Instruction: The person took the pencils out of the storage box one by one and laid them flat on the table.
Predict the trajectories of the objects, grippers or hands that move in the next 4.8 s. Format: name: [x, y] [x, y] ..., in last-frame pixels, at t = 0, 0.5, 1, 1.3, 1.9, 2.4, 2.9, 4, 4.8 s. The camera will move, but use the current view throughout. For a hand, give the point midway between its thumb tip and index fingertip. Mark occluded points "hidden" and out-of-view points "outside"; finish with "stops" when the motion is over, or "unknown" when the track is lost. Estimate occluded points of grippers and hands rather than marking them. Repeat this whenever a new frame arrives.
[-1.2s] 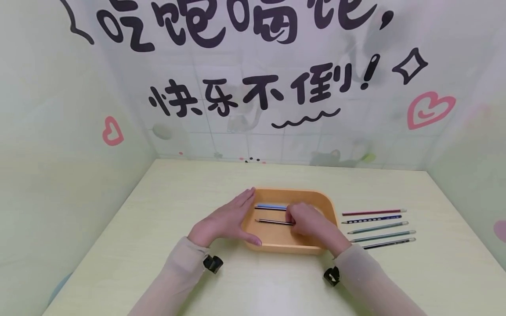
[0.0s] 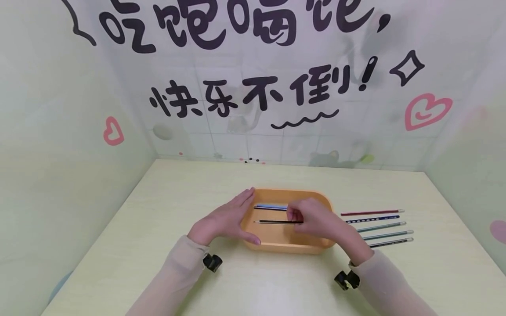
black pencil with eraser: [287, 222] [295, 221] [318, 225] [336, 229] [377, 242] [390, 245] stops
right hand: [287, 224] [296, 223] [317, 226] [332, 230] [370, 242] [384, 246] [388, 249] [388, 247] [374, 235]

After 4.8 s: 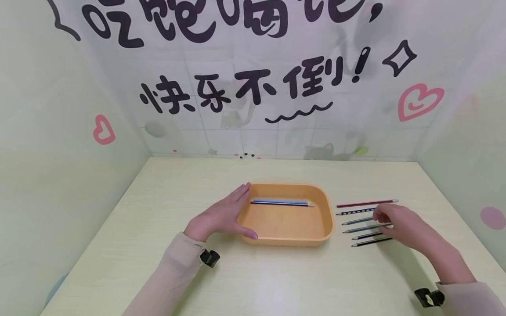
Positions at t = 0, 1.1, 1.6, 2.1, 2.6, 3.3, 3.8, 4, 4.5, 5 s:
dark blue striped pencil: [282, 205] [282, 205] [282, 205] [282, 205] [282, 203] [281, 215] [280, 218] [281, 217] [284, 215] [294, 211]
right hand: [369, 226] [314, 203] [286, 200] [273, 202] [271, 206] [271, 215] [271, 220] [272, 219] [278, 218] [288, 213]

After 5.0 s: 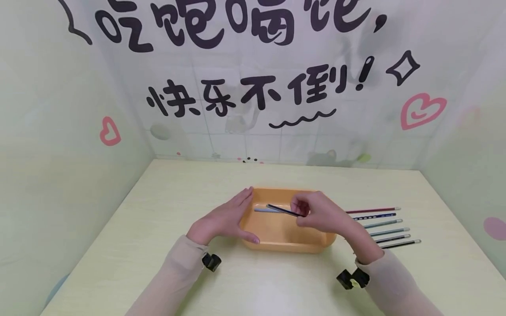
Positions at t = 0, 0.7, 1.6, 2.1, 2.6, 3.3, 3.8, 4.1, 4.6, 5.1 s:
dark blue striped pencil: [297, 215] [332, 216] [392, 248] [391, 252] [389, 250] [386, 250] [390, 252] stops
right hand: [291, 218] [323, 218] [383, 251] [384, 255] [382, 252] [379, 251] [378, 245] [374, 242] [362, 236] [334, 223]

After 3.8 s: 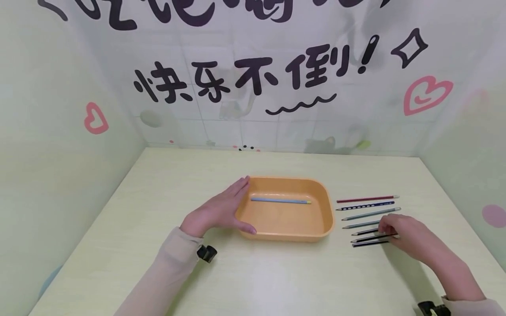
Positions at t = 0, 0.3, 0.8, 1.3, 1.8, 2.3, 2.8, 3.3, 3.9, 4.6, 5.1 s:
light blue pencil: [281, 201] [281, 201] [281, 201] [281, 201] [281, 201] [281, 201] [281, 204] [283, 205] [283, 213] [285, 210] [315, 211]
right hand: [376, 236] [373, 234] [361, 227] [332, 215] [296, 203] [275, 202] [269, 200] [271, 207] [272, 215] [275, 214] [302, 215]

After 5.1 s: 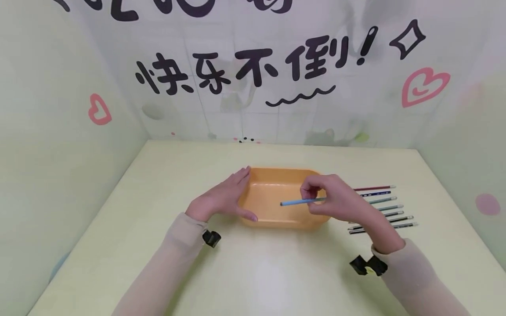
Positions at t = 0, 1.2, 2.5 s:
light blue pencil: [313, 200] [389, 231] [382, 230]
right hand: [301, 204] [379, 233] [375, 230]

